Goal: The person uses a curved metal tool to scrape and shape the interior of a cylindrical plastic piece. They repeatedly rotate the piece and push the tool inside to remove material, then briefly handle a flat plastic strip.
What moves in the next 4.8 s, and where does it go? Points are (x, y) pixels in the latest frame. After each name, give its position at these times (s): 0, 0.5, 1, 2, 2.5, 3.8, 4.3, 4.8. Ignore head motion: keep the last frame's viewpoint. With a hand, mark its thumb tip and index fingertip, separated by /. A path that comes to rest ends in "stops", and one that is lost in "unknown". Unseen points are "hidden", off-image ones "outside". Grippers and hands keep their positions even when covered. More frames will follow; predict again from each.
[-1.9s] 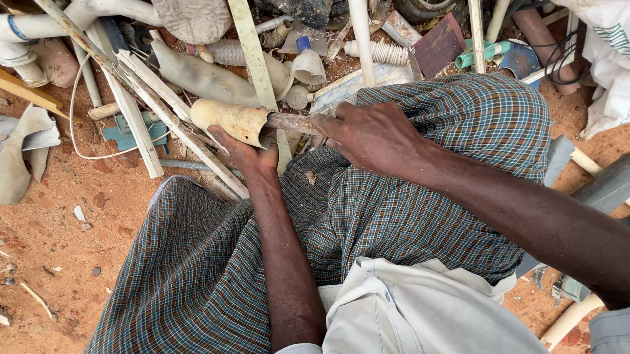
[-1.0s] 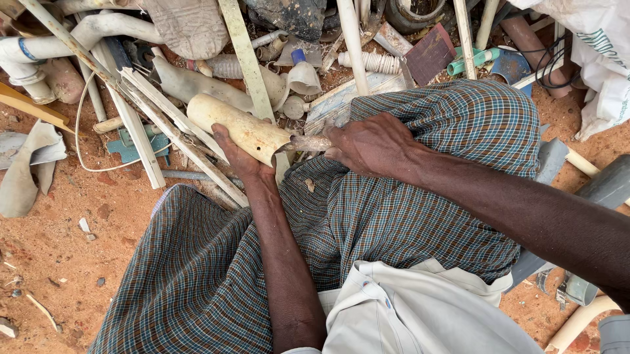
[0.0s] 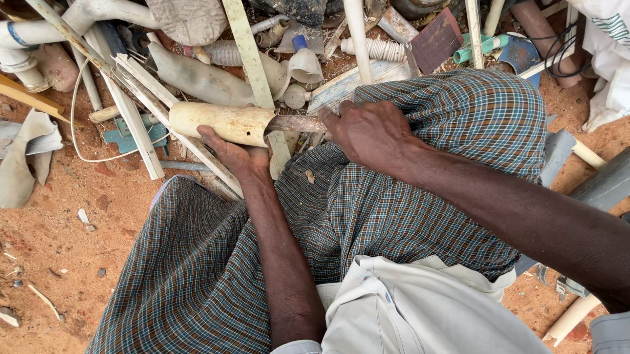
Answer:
short cream plastic pipe: (222, 123) (231, 119) (216, 133) (200, 133) (205, 125) (216, 127) (219, 121) (228, 123)
rusty curved metal tool: (301, 124) (308, 135) (286, 142) (286, 132) (295, 126) (285, 125) (287, 121) (295, 131)
left hand: (198, 135)/(212, 114) (204, 126)/(219, 111) (185, 139)/(205, 111) (180, 151)/(193, 123) (192, 135)/(196, 122) (190, 140)/(209, 113) (193, 136)/(214, 109) (203, 135)/(221, 118)
right hand: (335, 131)/(330, 113) (334, 147)/(334, 130) (333, 147)/(332, 127) (328, 143)/(323, 124) (333, 139)/(318, 116) (326, 128)/(316, 115) (321, 134)/(314, 116) (329, 133)/(313, 120)

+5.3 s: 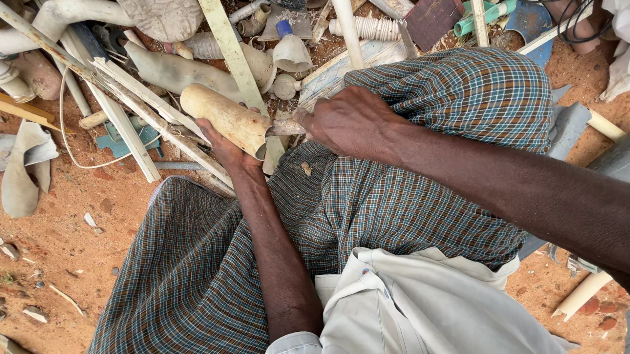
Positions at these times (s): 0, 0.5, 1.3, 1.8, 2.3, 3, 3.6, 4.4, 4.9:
short cream plastic pipe: (225, 119) (223, 116) (232, 117) (234, 115) (192, 128) (205, 119) (213, 125) (204, 121) (193, 125)
rusty curved metal tool: (288, 127) (286, 125) (287, 126) (295, 129) (284, 127) (276, 124) (284, 146) (267, 120) (282, 145)
left hand: (197, 124)/(215, 111) (195, 124)/(220, 106) (200, 119)/(223, 105) (204, 116)/(224, 109) (158, 138)/(180, 109) (181, 132)/(190, 123) (179, 133)/(207, 111) (177, 140)/(195, 112) (170, 139)/(187, 109)
right hand: (318, 124)/(308, 110) (321, 122)/(310, 108) (325, 123)/(305, 106) (338, 126)/(322, 114) (338, 129)/(337, 120) (313, 127)/(297, 111) (327, 141)/(311, 127) (309, 125)/(290, 112) (307, 157)/(301, 137)

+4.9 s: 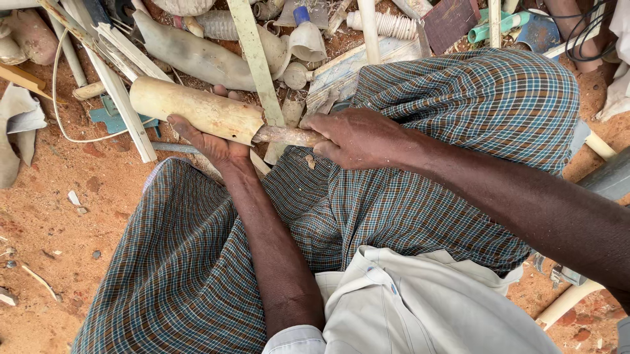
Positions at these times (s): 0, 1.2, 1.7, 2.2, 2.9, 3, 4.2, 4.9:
short cream plastic pipe: (198, 110) (167, 107) (188, 97) (197, 93) (209, 96) (213, 101) (231, 99) (235, 100)
rusty curved metal tool: (292, 137) (277, 159) (286, 147) (287, 148) (283, 147) (292, 140) (293, 126) (294, 121)
left hand: (173, 122)/(192, 93) (146, 114)/(148, 102) (162, 103)/(160, 94) (163, 101)/(175, 89) (173, 103)/(185, 94) (169, 106)/(182, 92) (188, 97)/(209, 84) (190, 97)/(209, 87)
right hand: (317, 150)/(312, 130) (298, 188)/(298, 154) (302, 169)/(295, 137) (300, 165)/(293, 132) (307, 169)/(298, 136) (326, 169)/(318, 136) (360, 148)/(335, 119) (352, 153)/(337, 117)

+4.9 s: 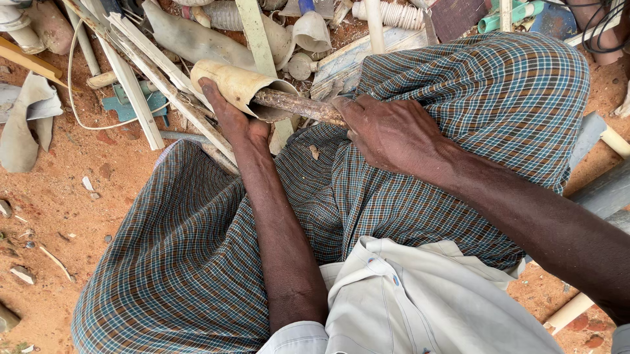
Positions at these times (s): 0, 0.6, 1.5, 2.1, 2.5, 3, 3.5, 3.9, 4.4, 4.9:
short cream plastic pipe: (244, 89) (248, 92) (256, 92) (257, 90) (261, 93) (260, 91) (257, 90) (263, 93) (246, 101) (242, 101)
rusty curved metal tool: (300, 106) (298, 103) (297, 106) (298, 107) (299, 112) (301, 115) (304, 113) (303, 116) (295, 115) (289, 130)
left hand: (201, 84)/(219, 78) (209, 86)/(225, 76) (216, 83)/(238, 74) (219, 81)/(239, 75) (224, 85)/(244, 76) (228, 84)/(243, 79) (222, 86)/(241, 76) (217, 85)/(234, 80) (208, 98)/(231, 82) (208, 99)/(235, 77)
right hand: (357, 139)/(343, 103) (333, 127)/(331, 107) (328, 133)/(328, 109) (330, 138)/(324, 106) (333, 143)/(330, 112) (332, 145)/(324, 111) (338, 142)/(330, 114) (335, 143)/(325, 112) (336, 141)/(328, 112) (325, 159)/(320, 126)

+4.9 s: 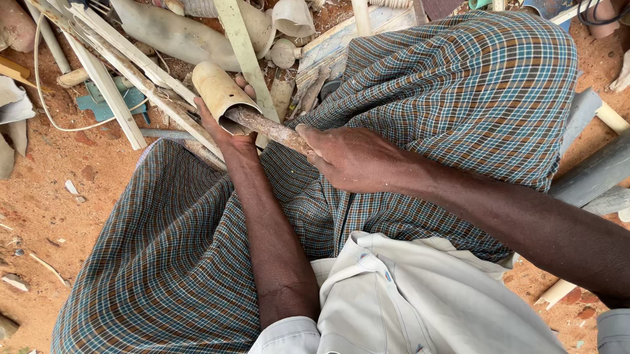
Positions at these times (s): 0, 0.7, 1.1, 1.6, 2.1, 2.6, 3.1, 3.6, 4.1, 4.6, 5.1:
short cream plastic pipe: (225, 98) (226, 94) (228, 93) (223, 94) (226, 95) (227, 93) (244, 98) (230, 84) (244, 84) (242, 78) (209, 40)
rusty curved metal tool: (273, 131) (270, 135) (271, 137) (273, 136) (277, 141) (281, 136) (288, 136) (282, 128) (292, 126) (285, 120) (267, 82)
left hand: (189, 98)/(216, 74) (194, 94)/(230, 70) (194, 95)/(232, 70) (185, 93)/(218, 73) (185, 97)/(211, 78) (190, 96)/(208, 85) (213, 102)/(224, 96) (200, 89)/(215, 82) (218, 87)/(216, 90) (214, 82)/(213, 89) (174, 49)/(178, 58)
right hand: (312, 160)/(306, 125) (290, 150)/(285, 126) (288, 161)/(284, 130) (303, 164)/(296, 129) (301, 167)/(298, 131) (298, 151)/(294, 127) (299, 145)/(298, 130) (296, 139)/(293, 121) (307, 136)/(305, 117) (297, 137)/(299, 111) (291, 101)/(290, 66)

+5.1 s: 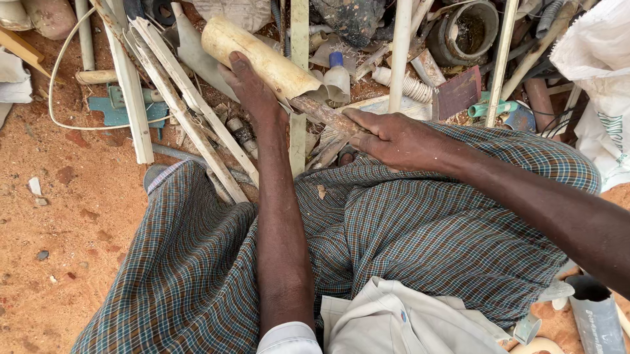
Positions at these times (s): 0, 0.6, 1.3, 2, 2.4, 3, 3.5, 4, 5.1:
short cream plastic pipe: (262, 61) (267, 76) (257, 63) (257, 71) (240, 78) (245, 84) (248, 78) (255, 93) (253, 88)
rusty curved metal tool: (330, 118) (347, 144) (342, 128) (343, 141) (335, 150) (327, 136) (324, 133) (331, 136) (307, 144)
left hand: (233, 60)/(219, 66) (223, 75)/(241, 60) (229, 63)/(263, 46) (221, 70)/(253, 47) (203, 77)/(234, 55) (211, 83)/(232, 65) (213, 82)/(229, 68) (213, 83)/(227, 71) (219, 84)/(228, 71)
right hand: (354, 141)/(351, 109) (374, 180)/(366, 135) (364, 182)/(362, 133) (368, 181)/(358, 136) (373, 188)/(360, 146) (348, 176)/(346, 138) (348, 174)/(343, 136) (349, 171)/(347, 133) (332, 173)/(326, 139)

